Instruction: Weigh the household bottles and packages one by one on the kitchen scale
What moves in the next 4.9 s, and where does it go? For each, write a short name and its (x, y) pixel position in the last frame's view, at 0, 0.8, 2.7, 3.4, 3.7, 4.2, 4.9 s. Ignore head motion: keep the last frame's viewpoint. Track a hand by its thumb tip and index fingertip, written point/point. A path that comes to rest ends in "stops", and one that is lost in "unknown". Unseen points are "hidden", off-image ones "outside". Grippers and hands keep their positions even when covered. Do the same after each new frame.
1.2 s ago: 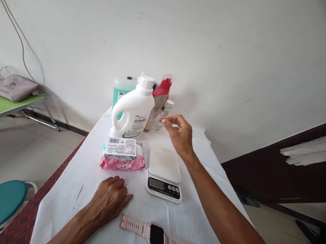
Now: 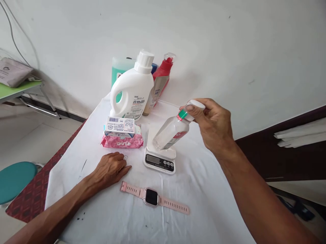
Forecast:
small clear bottle with white cap: (174, 129) (172, 131) (196, 108) (197, 101) (197, 99) (207, 94) (207, 94)
beige conditioner tube: (157, 92) (157, 92) (157, 92) (157, 92) (157, 92) (156, 91) (183, 117)
left hand: (129, 165)/(119, 171) (129, 165)/(119, 172) (135, 158)/(126, 167) unknown
right hand: (184, 105)/(185, 104) (191, 144)/(183, 152) (185, 111)/(195, 111) unknown

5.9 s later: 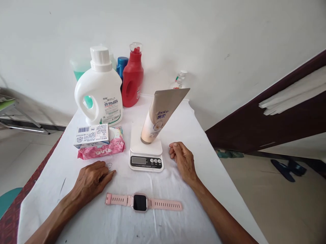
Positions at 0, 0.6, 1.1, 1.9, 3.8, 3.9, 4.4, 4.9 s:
beige conditioner tube: (160, 116) (160, 116) (160, 116) (172, 115) (157, 77) stops
white detergent jug: (100, 91) (100, 91) (100, 91) (100, 91) (100, 91) (100, 91) (101, 94) (118, 97)

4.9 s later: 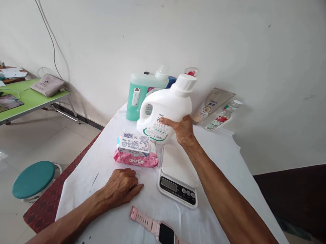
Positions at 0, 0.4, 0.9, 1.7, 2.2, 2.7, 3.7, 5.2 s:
white detergent jug: (166, 112) (225, 101) (239, 140) (235, 135) (235, 135) (235, 135) (210, 138) (254, 116)
left hand: (141, 183)/(129, 191) (141, 183)/(130, 191) (141, 183)/(129, 191) (142, 183)/(128, 190) (142, 182)/(128, 189) (142, 182)/(129, 190) (240, 142)/(211, 117) (266, 124)/(248, 111)
right hand: (160, 120)/(169, 106) (204, 118)/(227, 102) (216, 155)/(238, 137) (277, 174)/(241, 172) (226, 177)/(217, 181) (222, 176)/(216, 182) (253, 211)/(242, 196) (233, 212)/(224, 208)

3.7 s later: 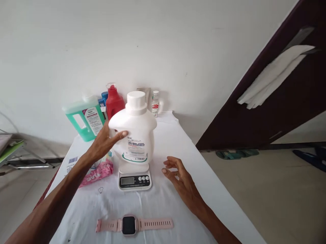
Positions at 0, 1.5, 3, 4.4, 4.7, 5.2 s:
white detergent jug: (134, 132) (166, 101) stops
red detergent jug: (115, 104) (115, 104) hidden (131, 135) stops
left hand: (126, 132)/(119, 121) (169, 104)/(158, 100) unknown
right hand: (164, 168)/(167, 160) (166, 175)/(165, 175) (168, 173)/(168, 178) (164, 174)/(164, 176) (163, 179)/(164, 177) (154, 170)/(157, 170)

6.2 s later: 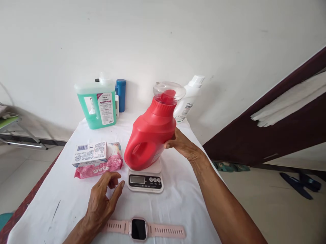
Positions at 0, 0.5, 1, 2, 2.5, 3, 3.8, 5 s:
red detergent jug: (151, 136) (151, 136) (158, 129) (185, 117) stops
white and blue soap box: (90, 153) (90, 153) (90, 153) (90, 153) (90, 153) (91, 151) (158, 119) (158, 119)
left hand: (122, 182)/(120, 180) (123, 180)/(120, 178) (122, 180)/(120, 180) (122, 180)/(122, 183) (107, 175)/(99, 160) (96, 161)/(88, 144) (151, 171)/(149, 151) (126, 178)/(117, 190)
right hand: (160, 144)/(154, 119) (160, 148)/(152, 115) (165, 133)/(167, 113) (182, 117)/(195, 111) (184, 138)/(203, 130) (177, 167)/(177, 164) stops

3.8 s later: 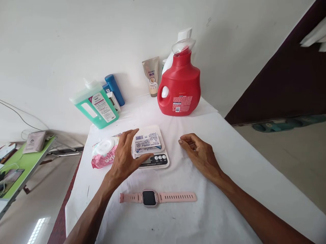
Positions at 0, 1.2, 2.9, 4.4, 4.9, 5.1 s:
pink wet wipes pack: (105, 152) (105, 152) (105, 152) (145, 138) stops
left hand: (148, 151)/(141, 134) (132, 162)/(127, 173) (148, 100)/(142, 100) (148, 145)/(136, 133) (116, 136)/(118, 140) (120, 142)/(119, 143)

